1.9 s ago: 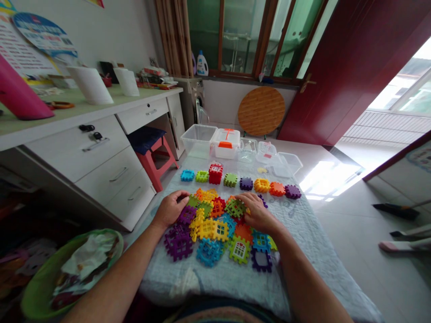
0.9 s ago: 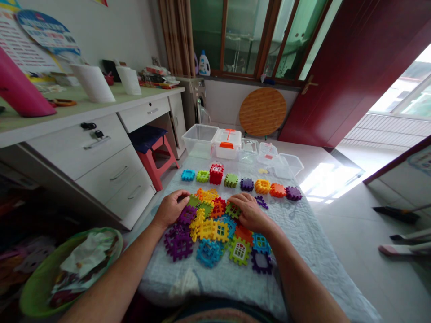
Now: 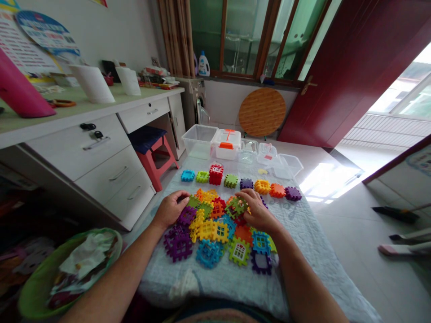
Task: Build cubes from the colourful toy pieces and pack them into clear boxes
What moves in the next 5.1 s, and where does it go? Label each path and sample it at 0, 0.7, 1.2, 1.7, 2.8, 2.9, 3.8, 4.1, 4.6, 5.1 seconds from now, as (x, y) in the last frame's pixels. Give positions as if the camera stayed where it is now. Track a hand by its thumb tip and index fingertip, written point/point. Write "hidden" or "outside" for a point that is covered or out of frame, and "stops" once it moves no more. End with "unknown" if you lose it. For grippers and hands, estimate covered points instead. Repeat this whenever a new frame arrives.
green window tile: (236, 208) (233, 211) (239, 206) (239, 206) (240, 206) (240, 205) (239, 204) (239, 194) (231, 177) (229, 177)
right hand: (248, 213)/(234, 197) (243, 219)/(228, 203) (245, 215)/(237, 198) (241, 214)/(238, 201) (238, 212)/(239, 201) (238, 213)/(240, 202) (238, 211)/(242, 202) (236, 201)/(239, 190) (228, 183)/(233, 174) (227, 184)/(230, 175)

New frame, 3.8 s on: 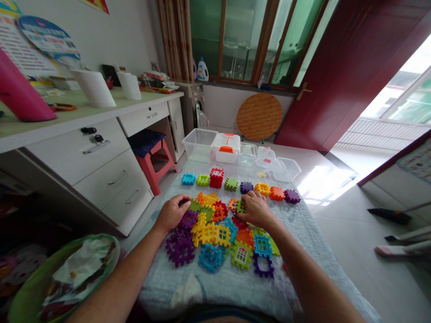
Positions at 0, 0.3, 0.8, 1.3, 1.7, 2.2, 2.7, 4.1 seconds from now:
green window tile: (240, 207) (240, 197) (231, 181) stops
solid green tile: (206, 214) (206, 214) (206, 214) (206, 214) (206, 214) (206, 214) (206, 214) (216, 217)
left hand: (190, 202)/(191, 200) (190, 202)/(191, 200) (190, 202)/(191, 201) (190, 201)/(192, 200) (190, 202)/(192, 200) (189, 202)/(188, 196) (188, 200)/(188, 198) (207, 214)/(214, 205)
right hand: (239, 214)/(243, 205) (237, 204)/(240, 193) (229, 186)/(233, 178) (228, 187)/(230, 178) (234, 196)/(235, 181) (244, 218)/(240, 210) (249, 219)/(240, 210) (225, 224)/(217, 210)

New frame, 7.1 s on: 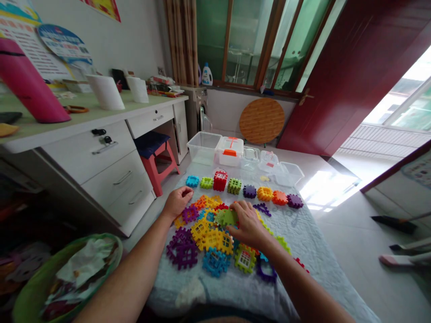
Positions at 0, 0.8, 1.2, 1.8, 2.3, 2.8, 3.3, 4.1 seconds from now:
solid green tile: (227, 218) (222, 216) (241, 210) (242, 211) (238, 184) (234, 181) stops
right hand: (229, 226)/(229, 213) (218, 224)/(224, 213) (240, 217)/(240, 206) (241, 219)/(241, 207) (236, 190)/(238, 180) (232, 187)/(234, 178) (238, 196)/(237, 185) (244, 213)/(242, 204)

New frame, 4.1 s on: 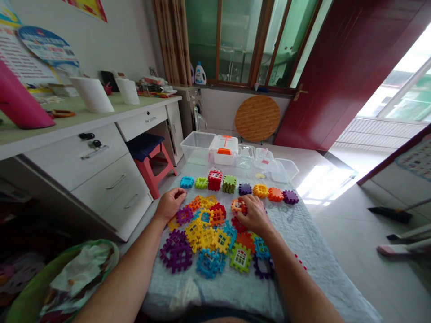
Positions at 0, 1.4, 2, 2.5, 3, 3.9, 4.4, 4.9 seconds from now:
orange window tile: (238, 207) (229, 213) (244, 207) (241, 209) stops
right hand: (239, 212)/(237, 203) (235, 221)/(225, 205) (247, 214)/(241, 198) (246, 218)/(238, 201) (243, 217)/(238, 201) (241, 216)/(239, 204) (238, 215)/(241, 202) (242, 218)/(240, 207)

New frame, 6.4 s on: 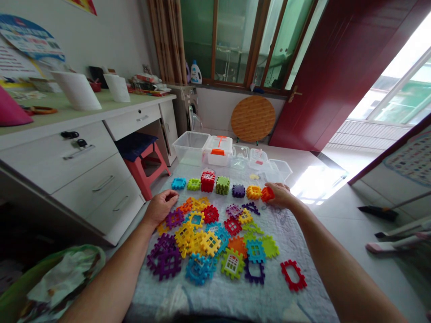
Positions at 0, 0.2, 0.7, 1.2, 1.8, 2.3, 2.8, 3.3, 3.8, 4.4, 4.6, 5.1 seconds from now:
blue frame tile: (201, 269) (201, 269) (201, 269) (201, 269) (201, 269) (201, 269) (206, 261) hidden hidden (184, 279) stops
blue window tile: (220, 235) (220, 235) (220, 235) (220, 235) (220, 235) (220, 235) (220, 231) (222, 219) (220, 220) (219, 230) (220, 234) (221, 234)
lime tile with white window: (232, 264) (232, 264) (232, 264) (232, 264) (232, 264) (232, 264) (233, 254) (241, 256) stops
yellow window tile: (211, 243) (211, 243) (211, 243) (211, 243) (211, 243) (211, 243) (214, 241) (218, 231) (202, 226) (208, 221) stops
solid orange tile: (237, 246) (237, 246) (237, 246) (237, 246) (237, 246) (237, 246) (235, 242) (243, 226) (235, 228) hidden hidden hidden
left hand: (179, 197)/(178, 197) (179, 197)/(178, 197) (179, 197)/(178, 197) (178, 197)/(178, 198) (179, 196)/(178, 198) (194, 212)/(193, 203) (203, 273)/(219, 239) (212, 246)/(216, 242) (204, 211)/(206, 205) (211, 209)/(211, 205) (208, 213)/(210, 208) (180, 314)/(197, 270)
right hand: (268, 201)/(264, 188) (266, 200)/(265, 194) (267, 201)/(264, 183) (238, 218)/(238, 208) (243, 216)/(240, 205) (234, 283)/(230, 236) (237, 254)/(226, 235) (239, 225)/(235, 222) (230, 233)/(226, 222) (223, 235)/(220, 221) (227, 231)/(223, 219) (224, 230)/(222, 220)

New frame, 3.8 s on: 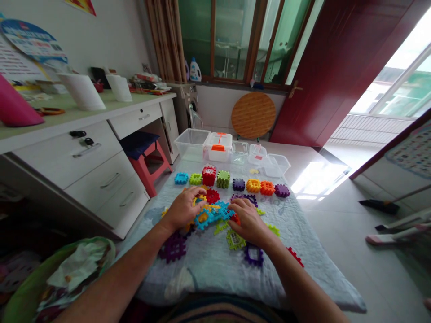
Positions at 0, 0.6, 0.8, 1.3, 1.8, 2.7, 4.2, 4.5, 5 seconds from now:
blue frame tile: hidden (188, 263) (188, 263) (188, 263) (204, 239) (225, 207) stops
blue window tile: (221, 212) (220, 221) (221, 224) (222, 225) (224, 225) (231, 207) (217, 210) stops
left hand: (206, 202)/(207, 197) (212, 201)/(212, 198) (209, 204)/(211, 200) (186, 290)/(200, 254) unknown
right hand: (230, 222)/(226, 212) (223, 225)/(221, 212) (227, 220)/(223, 210) (225, 220)/(223, 210) (221, 241)/(218, 215) (233, 214)/(234, 199) (225, 216)/(223, 201) (238, 209)/(235, 198) (238, 208)/(235, 199)

